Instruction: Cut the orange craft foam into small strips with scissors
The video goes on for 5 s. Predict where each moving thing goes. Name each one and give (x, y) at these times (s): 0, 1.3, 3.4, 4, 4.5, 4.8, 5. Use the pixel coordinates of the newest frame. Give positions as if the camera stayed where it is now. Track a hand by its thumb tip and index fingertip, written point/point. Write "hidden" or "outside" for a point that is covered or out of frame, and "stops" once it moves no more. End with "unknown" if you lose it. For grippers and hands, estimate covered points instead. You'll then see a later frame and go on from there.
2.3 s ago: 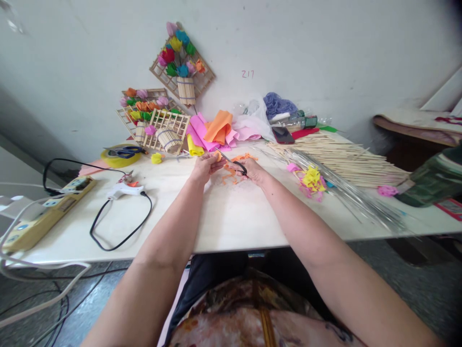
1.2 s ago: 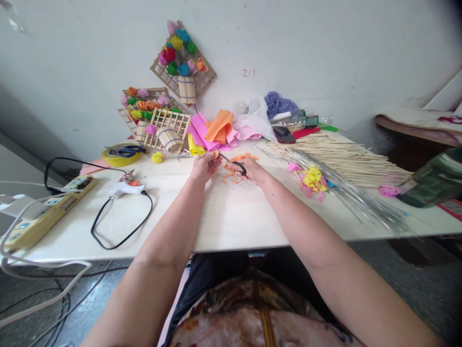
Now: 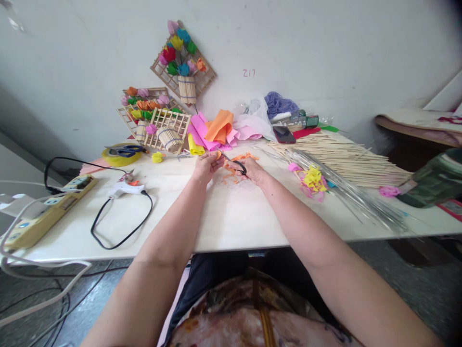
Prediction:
black-handled scissors: (235, 166) (236, 166) (248, 156) (247, 155) (248, 152) stops
small orange craft foam piece: (219, 155) (220, 156) (208, 167) stops
small orange craft foam piece: hidden hidden hidden (229, 166) (233, 158) (237, 155) (238, 160)
left hand: (221, 152)/(219, 153) (223, 152)/(220, 155) (211, 162)/(209, 163) (232, 170)/(229, 170) (235, 160)/(227, 160) (239, 155)/(230, 160) (243, 158)/(233, 163)
right hand: (225, 164)/(229, 169) (225, 164)/(228, 169) (247, 163)/(244, 160) (245, 161)/(244, 160) (242, 157)/(240, 155) (242, 156)/(244, 151) (242, 158)/(243, 149)

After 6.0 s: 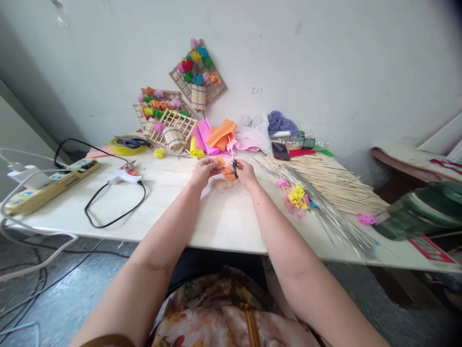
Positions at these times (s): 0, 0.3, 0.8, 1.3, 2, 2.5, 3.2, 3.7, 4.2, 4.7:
black-handled scissors: (234, 164) (228, 167) (230, 173) (231, 175) stops
right hand: (227, 164)/(229, 164) (220, 167)/(224, 169) (221, 175)/(226, 175) (223, 177)/(227, 176) stops

